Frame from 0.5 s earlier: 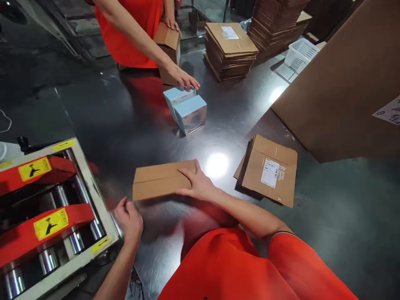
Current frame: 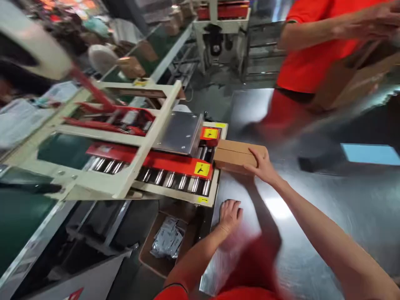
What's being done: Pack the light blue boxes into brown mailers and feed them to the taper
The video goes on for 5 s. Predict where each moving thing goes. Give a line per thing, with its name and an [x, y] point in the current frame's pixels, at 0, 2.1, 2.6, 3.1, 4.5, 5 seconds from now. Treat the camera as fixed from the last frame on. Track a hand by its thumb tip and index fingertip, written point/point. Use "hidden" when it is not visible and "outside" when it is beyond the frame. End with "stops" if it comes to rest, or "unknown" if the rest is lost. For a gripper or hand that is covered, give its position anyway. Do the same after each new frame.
left hand: [238, 208]/[238, 202] [200, 263]/[196, 246] unknown
right hand: [241, 164]/[247, 148] [249, 268]/[253, 237] [311, 288]/[301, 273] unknown

